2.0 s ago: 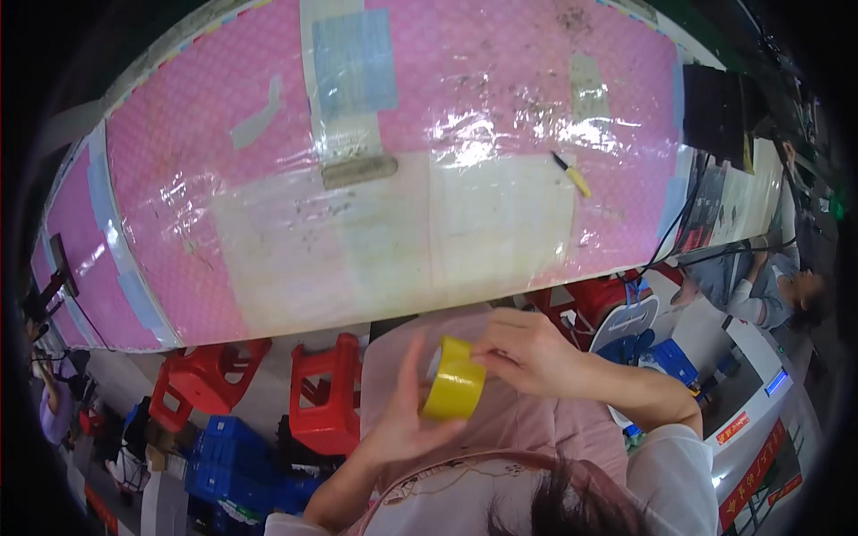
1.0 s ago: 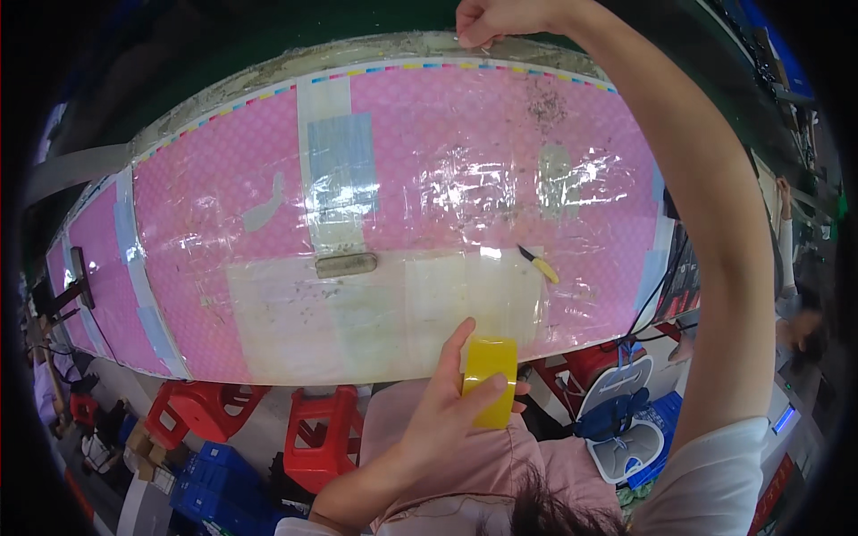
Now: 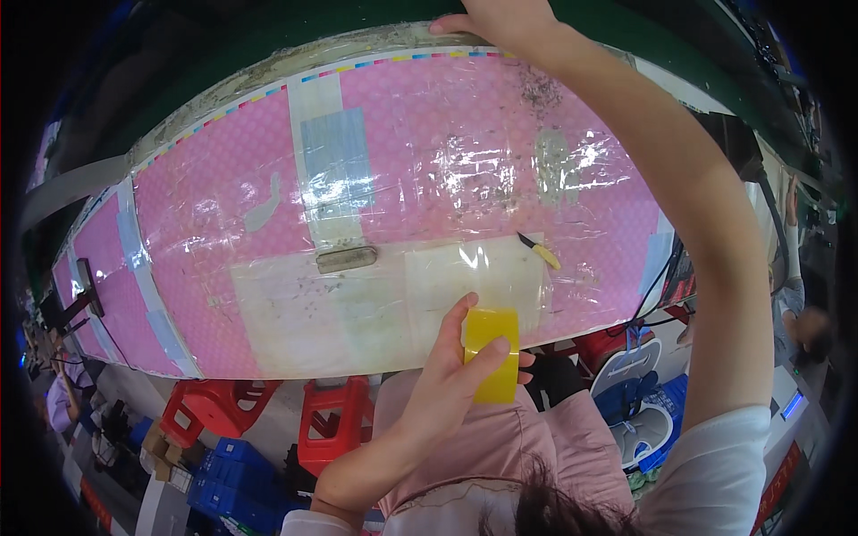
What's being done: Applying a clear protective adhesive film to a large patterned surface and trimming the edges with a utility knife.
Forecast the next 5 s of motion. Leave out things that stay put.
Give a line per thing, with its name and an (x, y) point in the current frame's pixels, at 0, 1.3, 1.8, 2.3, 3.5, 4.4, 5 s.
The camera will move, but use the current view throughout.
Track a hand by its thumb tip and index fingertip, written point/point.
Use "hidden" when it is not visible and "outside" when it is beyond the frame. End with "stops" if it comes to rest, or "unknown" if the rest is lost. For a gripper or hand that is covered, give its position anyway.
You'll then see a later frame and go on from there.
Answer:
yellowish roll of clear tape: (491, 355) (489, 412) (491, 400) (483, 373) (482, 333) (473, 330) (422, 330)
yellow-handled utility knife: (539, 251) (539, 251) (539, 251) (539, 251) (564, 268) (516, 389) (528, 219)
left hand: (506, 340)/(478, 300) (496, 411)/(480, 385) (498, 397)/(485, 378) (484, 364)/(472, 347) (492, 326)/(482, 308) (478, 319)/(482, 305) (422, 317)/(418, 315)

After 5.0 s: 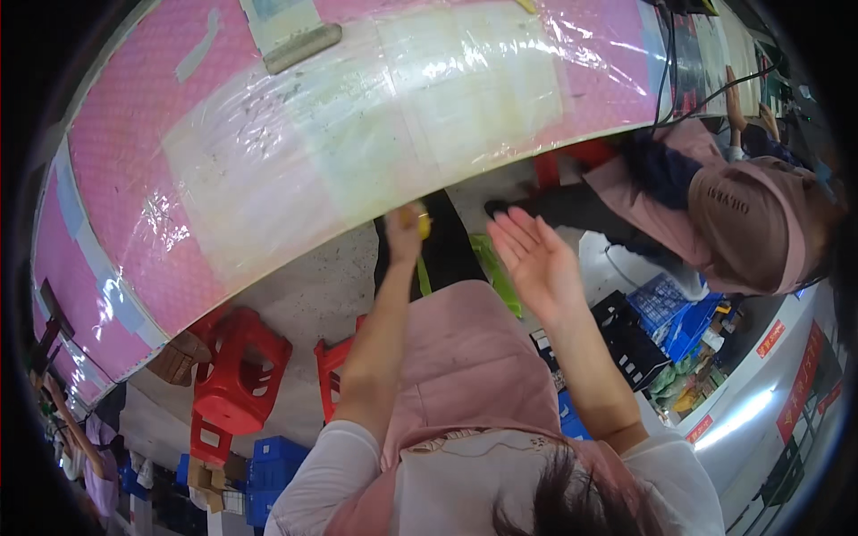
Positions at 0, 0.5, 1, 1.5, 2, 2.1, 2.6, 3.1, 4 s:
yellowish roll of clear tape: (420, 222) (345, 307) (378, 303) (336, 272) (334, 322) (277, 334) (123, 299) (110, 326) (133, 271)
left hand: (415, 208)/(410, 207) (338, 291)/(336, 292) (399, 301)/(387, 298) (380, 272)/(361, 253) (332, 397)/(319, 354) (276, 391)/(266, 344) (129, 290)/(121, 305) (111, 299)/(101, 320) (144, 243)/(133, 252)
right hand: (551, 211)/(520, 207) (545, 136)/(511, 104) (439, 252)/(427, 231) (374, 257)/(375, 246) (405, 262)/(411, 256) (424, 214)/(428, 212) (571, 56)/(567, 61) (525, 27)/(519, 32) (568, 44)/(567, 51)

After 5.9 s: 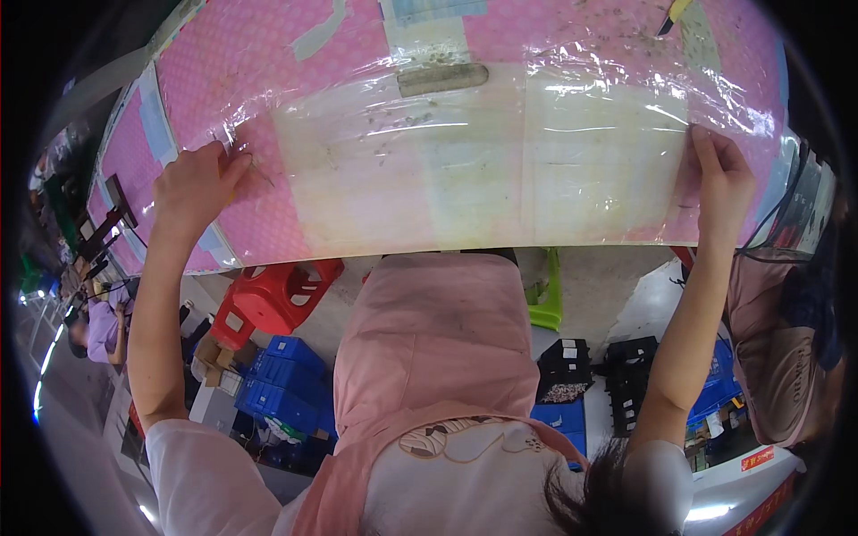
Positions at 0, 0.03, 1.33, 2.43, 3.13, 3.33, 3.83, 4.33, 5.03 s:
yellowish roll of clear tape: (225, 181) (226, 181) (226, 193) (212, 204) (203, 200) (194, 209) (202, 182) (195, 200) (187, 206)
yellow-handled utility knife: (674, 12) (674, 12) (674, 12) (674, 12) (674, 12) (674, 12) (693, 30) (294, 155) (243, 173)
left hand: (245, 156)/(217, 169) (245, 156)/(217, 169) (245, 160)/(218, 167) (249, 196)/(248, 157) (234, 196)/(220, 157) (229, 196)/(214, 151) (235, 187)/(235, 160) (231, 190)/(225, 172) (220, 176)/(221, 179)
right hand: (700, 127)/(698, 131) (700, 127)/(698, 132) (438, 185)/(510, 99) (270, 226)/(261, 153) (264, 232)/(242, 159) (257, 235)/(239, 175) (698, 26)/(687, 4) (301, 152)/(314, 141) (252, 171)/(266, 169)

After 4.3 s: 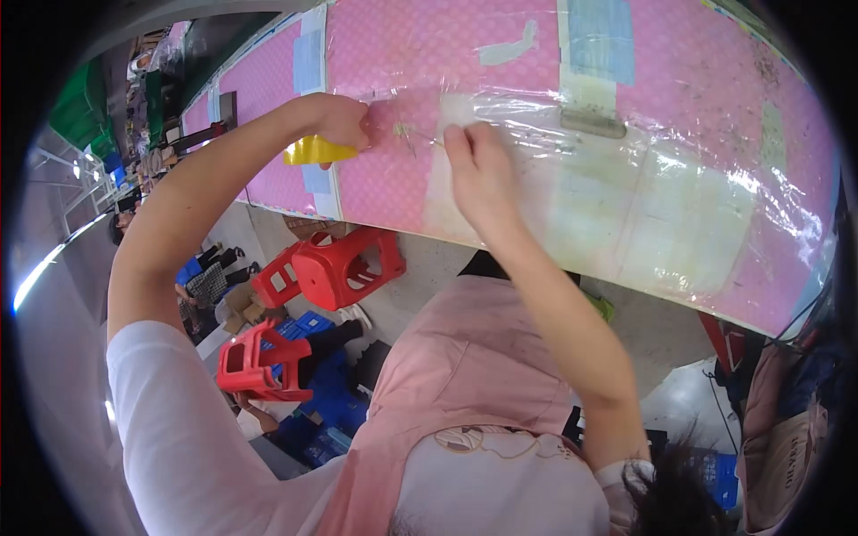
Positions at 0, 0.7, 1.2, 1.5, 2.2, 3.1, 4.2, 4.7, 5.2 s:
yellowish roll of clear tape: (319, 146) (309, 149) (314, 145) (282, 138) (282, 251) (332, 252) (305, 193) (303, 182) (305, 174)
yellow-handled utility knife: (444, 141) (379, 140) (376, 137) (407, 67) (421, 40) stops
left hand: (359, 151)/(353, 135) (352, 135)/(349, 139) (353, 131)/(350, 131) (318, 122)/(319, 115) (296, 225)/(294, 223) (331, 271)/(338, 248) (307, 185)/(293, 187) (320, 157)/(286, 167) (324, 148)/(287, 153)
right hand: (447, 142)/(458, 137) (387, 142)/(399, 146) (385, 141)/(394, 143) (422, 75)/(433, 73) (344, 200)/(336, 170) (382, 265)/(383, 261) (787, 287)/(783, 288) (788, 260)/(782, 262) (783, 251)/(778, 258)

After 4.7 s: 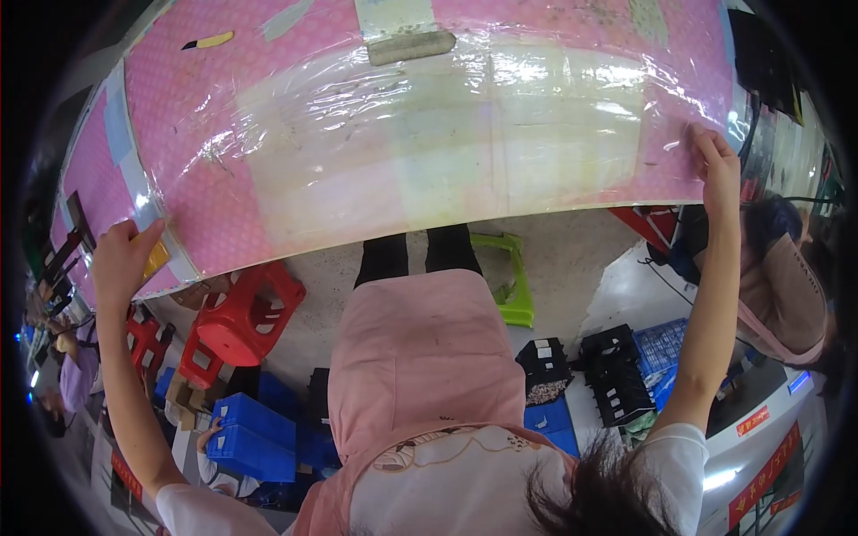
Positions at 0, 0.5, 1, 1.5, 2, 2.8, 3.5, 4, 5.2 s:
yellowish roll of clear tape: (152, 256) (150, 246) (149, 248) (147, 249) (149, 255) (150, 254) (139, 262) (145, 256) (135, 265)
yellow-handled utility knife: (209, 42) (209, 42) (209, 42) (209, 42) (209, 42) (209, 42) (209, 42) (209, 42) (189, 139)
left hand: (155, 220)/(132, 248) (156, 209)/(127, 232) (150, 211)/(122, 230) (149, 214)/(121, 234) (157, 216)/(128, 239) (155, 216)/(128, 242) (170, 242)/(166, 214) (172, 239)/(173, 237) (159, 227)/(155, 221)
right hand: (696, 125)/(690, 129) (688, 117)/(684, 126) (679, 115)/(677, 126) (671, 108)/(685, 130) (641, 129)/(674, 105) (292, 225)/(297, 128) (231, 250)/(215, 173) (210, 123)/(215, 96) (205, 139)/(212, 130)

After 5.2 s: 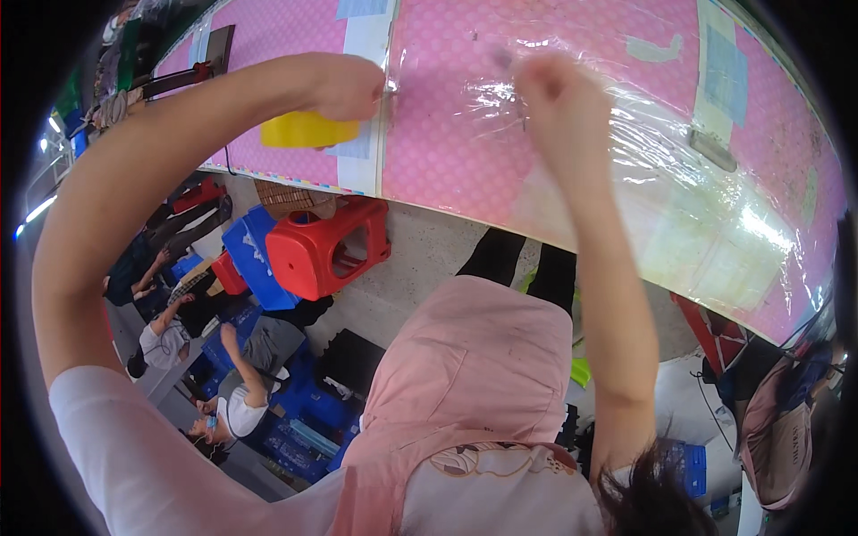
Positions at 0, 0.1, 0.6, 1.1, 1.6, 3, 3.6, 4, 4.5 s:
yellowish roll of clear tape: (310, 127) (304, 142) (352, 294) (357, 275) (371, 282) (371, 286) (387, 303) (392, 311) (393, 322)
yellow-handled utility knife: (509, 62) (520, 51) (568, 8) stops
left hand: (374, 109)/(365, 101) (365, 117)/(355, 107) (380, 294)/(373, 281) (384, 285)/(379, 272) (396, 295)/(392, 282) (398, 299)/(392, 286) (409, 312)/(404, 301) (414, 320)/(409, 310) (415, 328)/(411, 319)
right hand: (519, 74)/(524, 72) (552, 16)/(559, 17) (421, 178)/(448, 110) (446, 174)/(480, 111) (433, 168)/(449, 113) (464, 123)/(464, 115) (471, 110)/(467, 106) (464, 112)/(463, 107) (481, 105)/(479, 98)

